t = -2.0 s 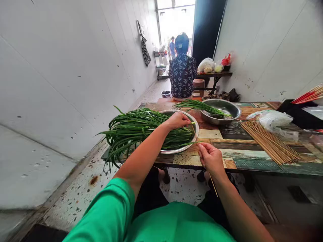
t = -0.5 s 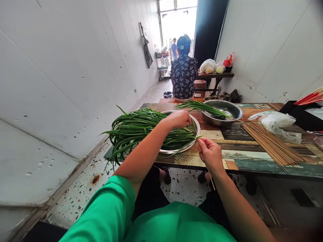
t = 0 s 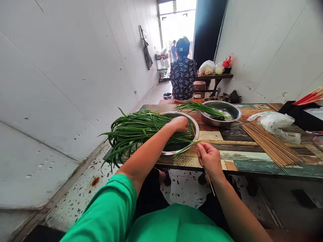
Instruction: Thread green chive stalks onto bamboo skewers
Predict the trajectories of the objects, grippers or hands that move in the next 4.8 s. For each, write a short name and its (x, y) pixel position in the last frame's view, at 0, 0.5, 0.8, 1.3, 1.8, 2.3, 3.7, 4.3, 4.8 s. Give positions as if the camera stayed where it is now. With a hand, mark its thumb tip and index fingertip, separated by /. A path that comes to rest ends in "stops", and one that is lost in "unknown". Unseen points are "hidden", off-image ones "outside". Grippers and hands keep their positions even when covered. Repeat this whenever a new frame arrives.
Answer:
bamboo skewer: (202, 159) (204, 157) (204, 157) (204, 156) (203, 157) (203, 156) (202, 151) (202, 157) (203, 157)
small bunch of green chives: (174, 151) (174, 150) (174, 150) (174, 150) (174, 151) (173, 150) (173, 146) stops
green chive stalk: hidden (189, 121) (191, 121) (191, 120) (192, 121) (192, 120) (195, 133) hidden hidden
left hand: (186, 129)/(185, 132) (191, 121)/(190, 123) (191, 121)/(191, 125) (191, 121)/(192, 126) (192, 121)/(193, 126) (191, 121)/(193, 125) (193, 133)/(192, 136) (186, 134)/(186, 135) (191, 123)/(190, 127)
right hand: (197, 143)/(195, 147) (198, 141)/(197, 145) (198, 140)/(197, 144) (198, 140)/(197, 143) (198, 140)/(197, 143) (198, 140)/(196, 143) (197, 135)/(195, 138) (196, 142)/(195, 144) (197, 140)/(195, 143)

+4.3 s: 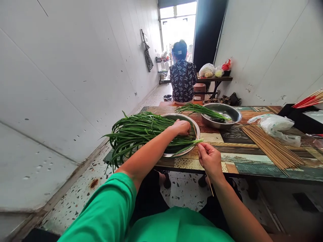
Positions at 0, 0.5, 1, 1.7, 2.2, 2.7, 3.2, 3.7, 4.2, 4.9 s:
left hand: (187, 136)/(187, 136) (191, 125)/(191, 129) (192, 124)/(192, 128) (191, 124)/(193, 127) (190, 124)/(192, 126) (190, 124)/(194, 125) (191, 125)/(194, 126) (185, 124)/(189, 124) (184, 130)/(185, 132) (189, 123)/(191, 124)

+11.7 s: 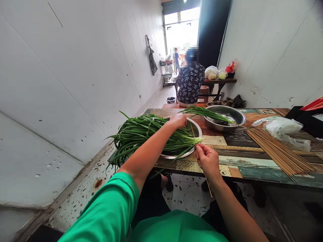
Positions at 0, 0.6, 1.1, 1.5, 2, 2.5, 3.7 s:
left hand: (183, 126)/(185, 126) (182, 132)/(183, 130) (187, 125)/(189, 124) (191, 126)/(193, 127) (190, 125)/(192, 126) (190, 126)/(192, 126) (182, 127)/(184, 126)

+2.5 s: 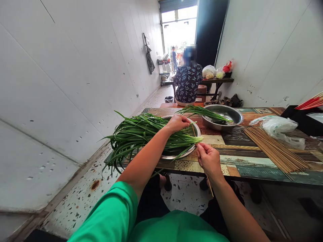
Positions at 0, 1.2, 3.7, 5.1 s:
left hand: (189, 125)/(191, 125) (181, 126)/(183, 126) (187, 125)/(192, 124) (188, 127)/(193, 126)

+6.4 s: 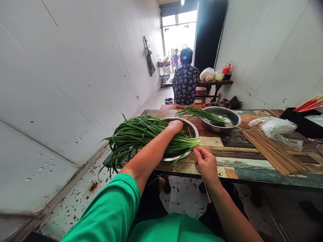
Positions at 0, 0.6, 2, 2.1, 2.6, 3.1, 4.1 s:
green chive stalk: hidden (186, 124) (190, 124) (190, 123) (192, 130) hidden hidden
left hand: (179, 130)/(181, 130) (185, 125)/(186, 125) (188, 125)/(192, 127) (189, 125)/(192, 127) (191, 130)/(193, 132) (180, 132)/(182, 131) (190, 124)/(191, 127)
right hand: (193, 149)/(192, 151) (194, 144)/(193, 147) (195, 144)/(194, 146) (195, 144)/(194, 146) (195, 143)/(195, 145) (191, 156)/(189, 155) (195, 144)/(194, 146)

